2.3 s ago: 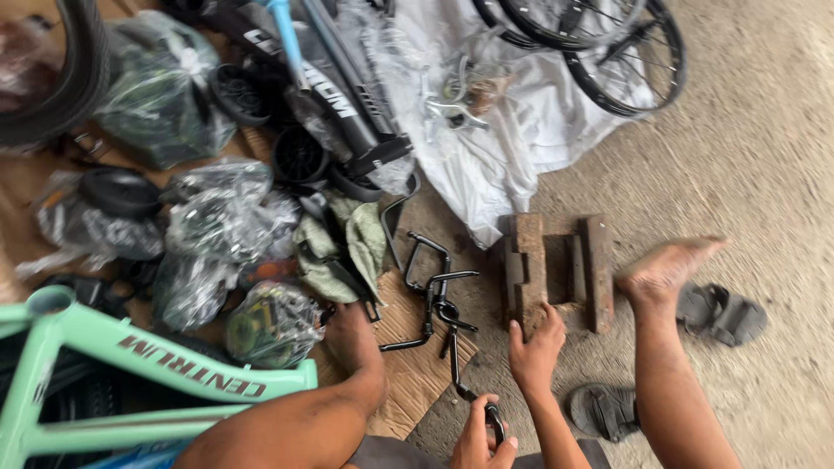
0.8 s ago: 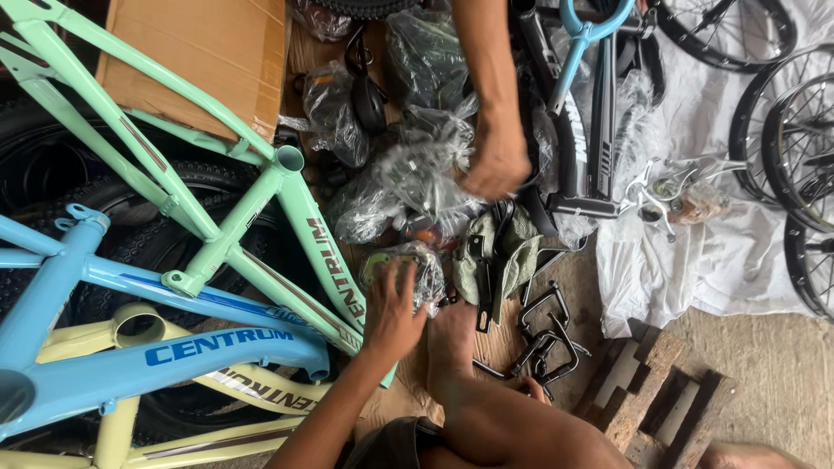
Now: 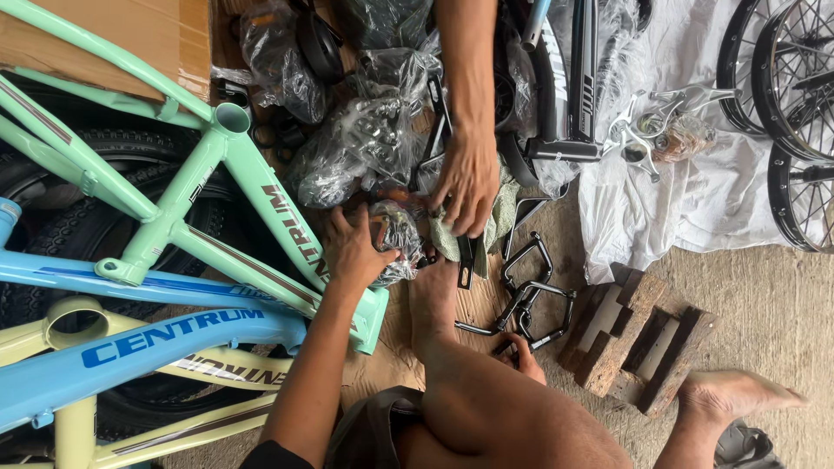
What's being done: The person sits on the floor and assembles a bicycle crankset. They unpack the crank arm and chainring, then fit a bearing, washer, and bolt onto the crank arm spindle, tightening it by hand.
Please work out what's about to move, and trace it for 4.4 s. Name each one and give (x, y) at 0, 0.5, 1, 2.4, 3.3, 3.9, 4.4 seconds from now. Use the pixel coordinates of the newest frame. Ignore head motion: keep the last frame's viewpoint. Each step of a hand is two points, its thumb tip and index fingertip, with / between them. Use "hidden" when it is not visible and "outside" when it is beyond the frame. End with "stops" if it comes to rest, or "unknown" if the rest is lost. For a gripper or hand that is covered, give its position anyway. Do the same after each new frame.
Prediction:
left hand: (397, 255)/(361, 204) (380, 247)/(362, 205) (501, 249)/(490, 223) (449, 290)/(443, 281) (446, 285)/(438, 278) stops
right hand: (718, 391)/(774, 395) (717, 398)/(770, 395) (823, 414)/(798, 374) outside/(792, 384) (490, 348)/(500, 327) stops

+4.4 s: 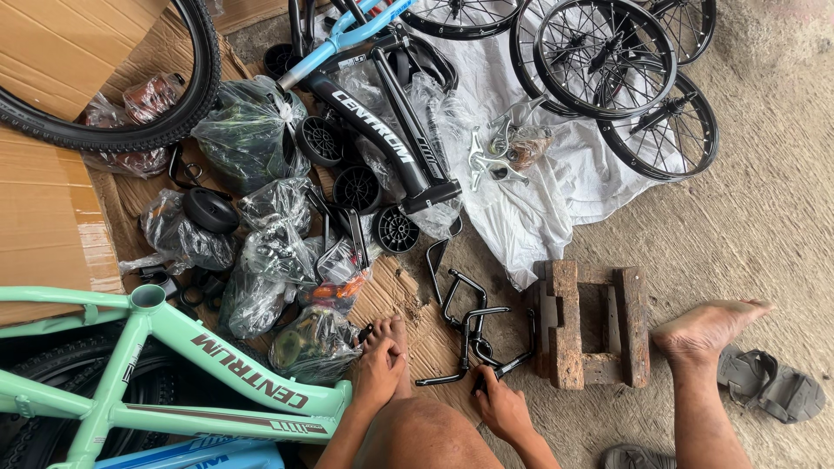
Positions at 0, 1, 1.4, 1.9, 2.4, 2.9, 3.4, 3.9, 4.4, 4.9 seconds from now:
black one-piece crank arm: (504, 370) (504, 370) (504, 371) (508, 367) (504, 370) (505, 365) (519, 358) stops
stack of black chainrings: hidden hidden hidden (400, 159) (406, 209) (414, 331) (443, 372) (455, 358) (447, 368) (454, 371)
clear plastic chainring bag: hidden hidden hidden (389, 141) (396, 192) (421, 331) (461, 360) (504, 329) (508, 458) (477, 375)
left hand: (407, 355)/(398, 349) (407, 354)/(397, 349) (408, 356)/(397, 350) (417, 286)/(374, 257) (413, 220)/(404, 208) (419, 334)/(412, 324) (433, 370)/(431, 337) (445, 352)/(452, 347) (430, 374)/(433, 367) (443, 372)/(434, 351)
right hand: (479, 391)/(480, 368) (478, 392)/(480, 370) (479, 391)/(480, 369) (480, 393)/(481, 371) (476, 392)/(478, 372) (474, 382)/(475, 357) (490, 362)/(472, 360) (528, 367)/(519, 383) outside (486, 367)/(474, 358)

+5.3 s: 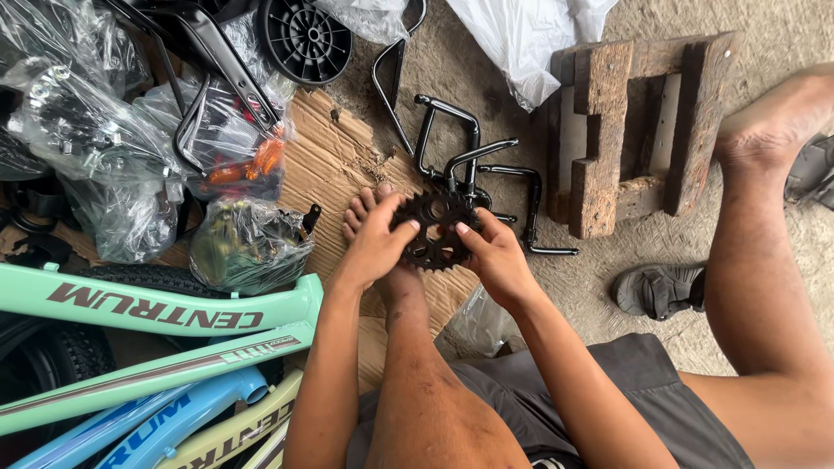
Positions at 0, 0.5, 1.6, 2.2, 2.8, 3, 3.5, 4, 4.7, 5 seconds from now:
black one-piece crank arm: (534, 208) (534, 208) (503, 290) (507, 251) (471, 245) (466, 263) (399, 259) (376, 268) (413, 298) (429, 329)
single black chainring: hidden hidden (428, 178) (453, 235) (500, 271) (456, 253) (441, 240) (420, 234) (412, 241) (415, 249)
stack of black chainrings: (434, 228) (360, 160) (355, 145) stops
left hand: (414, 224)/(406, 197) (336, 161)/(332, 155) (398, 193)/(410, 172) (460, 257)/(465, 231) (479, 287)/(504, 282) (451, 301)/(473, 299) (381, 285)/(426, 293) (361, 306)/(399, 313) (396, 339)/(415, 338) (446, 378)/(451, 364)
right hand: (460, 225)/(452, 216) (511, 234)/(525, 213) (549, 301)/(514, 317) (567, 266)/(525, 290) (496, 272)/(474, 283) (527, 250)/(475, 255) (487, 256)/(489, 262) (447, 288)/(455, 299) (453, 276)/(466, 294) (456, 274)/(463, 296)

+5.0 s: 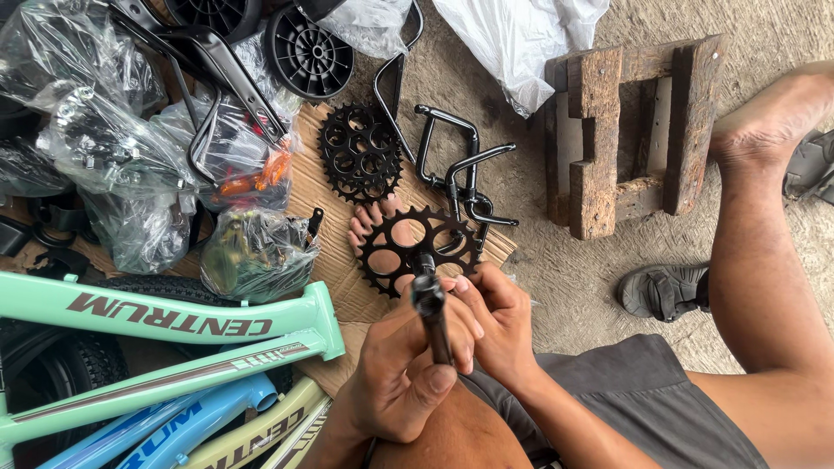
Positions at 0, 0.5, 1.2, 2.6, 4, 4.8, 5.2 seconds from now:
black one-piece crank arm: (433, 319) (378, 393) (350, 377) (357, 365) (440, 241) (411, 215) (419, 212)
single black chainring: (420, 254) (402, 301) (395, 289) (390, 281) (449, 212) (429, 189) (437, 187)
silver metal bracket: hidden hidden hidden hidden outside (582, 3) (533, 37)
left hand: (451, 371)/(456, 360) (408, 460)/(435, 450) (358, 432)/(389, 416) (369, 421)/(399, 411) (442, 252)/(453, 258) (434, 231)/(449, 237) (439, 228)/(453, 232)
right hand: (460, 278)/(467, 299) (445, 310)/(459, 326) (441, 306)/(459, 318) (440, 303)/(456, 311) outside outside (545, 34)/(546, 12)

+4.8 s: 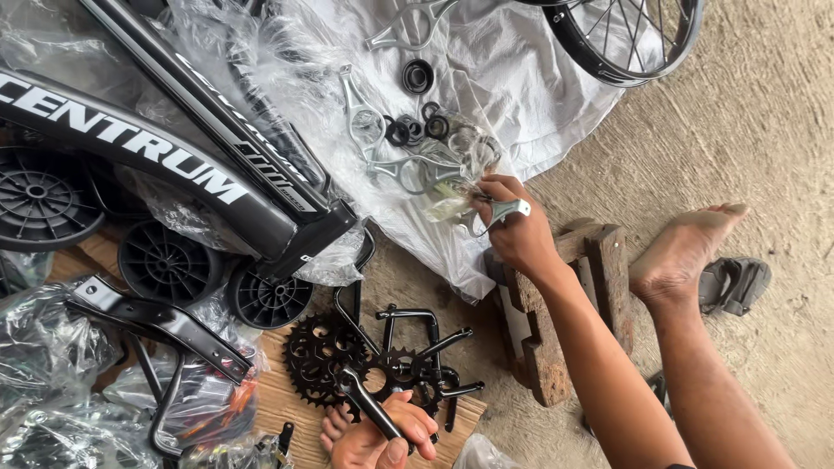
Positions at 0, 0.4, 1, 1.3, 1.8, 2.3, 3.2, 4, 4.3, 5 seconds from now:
black one-piece crank arm: (380, 417) (388, 413) (395, 407) (390, 406) (393, 405) (391, 404) (395, 396) (396, 405) (404, 433) outside
single black chainring: (395, 384) (402, 382) (408, 380) (406, 381) (408, 381) (404, 381) (406, 379) (405, 389) (413, 423) outside
dark bearing cone ring: (437, 128) (437, 128) (437, 128) (437, 128) (437, 128) (437, 128) (438, 127) (477, 226) (487, 306) (518, 451)
silver metal bracket: (502, 212) (467, 234) (456, 223) (450, 217) (440, 206) stops
small clear bag of bearings: (469, 169) (472, 167) (460, 159) (460, 156) (451, 158) (455, 176) (462, 179) stops
left hand: (405, 437)/(419, 431) (409, 432)/(423, 427) (418, 430)/(434, 426) (413, 428)/(430, 427) (417, 430)/(434, 429) (416, 428)/(431, 427) (411, 423)/(430, 420) (413, 431)/(430, 428) (413, 453)/(432, 454) outside
right hand: (475, 203)/(479, 187) (476, 223)/(474, 207) (439, 211)/(421, 164) (429, 218)/(426, 170) (465, 173)/(475, 138) (487, 206)/(480, 194) (436, 143)/(440, 115) (497, 221)/(476, 223) (495, 303)/(474, 289) (523, 444)/(492, 408)

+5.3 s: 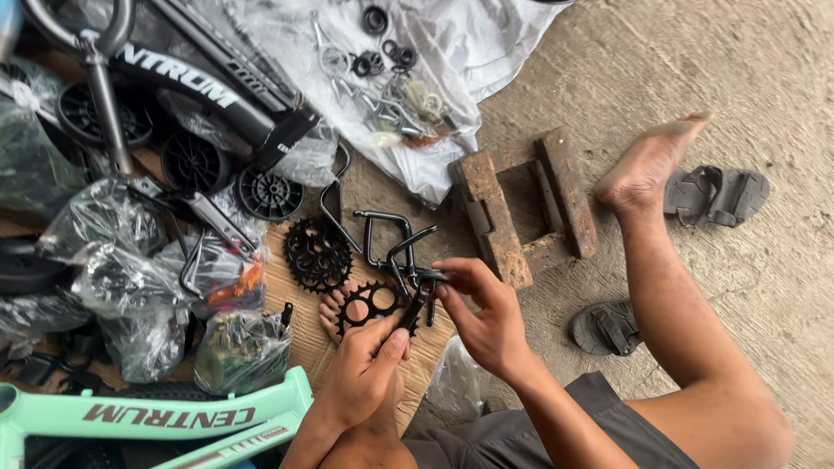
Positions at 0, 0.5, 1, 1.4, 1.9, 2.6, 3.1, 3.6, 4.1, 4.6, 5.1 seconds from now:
black one-piece crank arm: (405, 322) (398, 322) (390, 338) (380, 334) (395, 324) (405, 333) (416, 324) (426, 323) (433, 323) stops
single black chainring: (374, 315) (367, 309) (363, 316) (353, 311) (346, 309) (359, 320) (379, 308) (401, 299) (409, 298) stops
dark bearing cone ring: (431, 275) (425, 278) (429, 302) (397, 310) (395, 323) (420, 325) (422, 326) (423, 323) (427, 324) stops
left hand: (402, 333)/(406, 347) (402, 327)/(408, 331) (411, 333)/(405, 318) (413, 331)/(386, 289) (422, 326)/(402, 300) (442, 339)/(422, 305) (445, 340)/(421, 306) (441, 337)/(427, 298) (450, 337)/(436, 300) (450, 347)/(439, 303) (448, 344)/(443, 305)
right hand: (440, 291)/(439, 269) (436, 294)/(435, 264) (439, 311)/(427, 289) (415, 325)/(408, 304) (424, 300)/(419, 308) (474, 276)/(449, 293) (502, 273)/(475, 289) (518, 278)/(489, 290) (531, 282)/(499, 293) stops

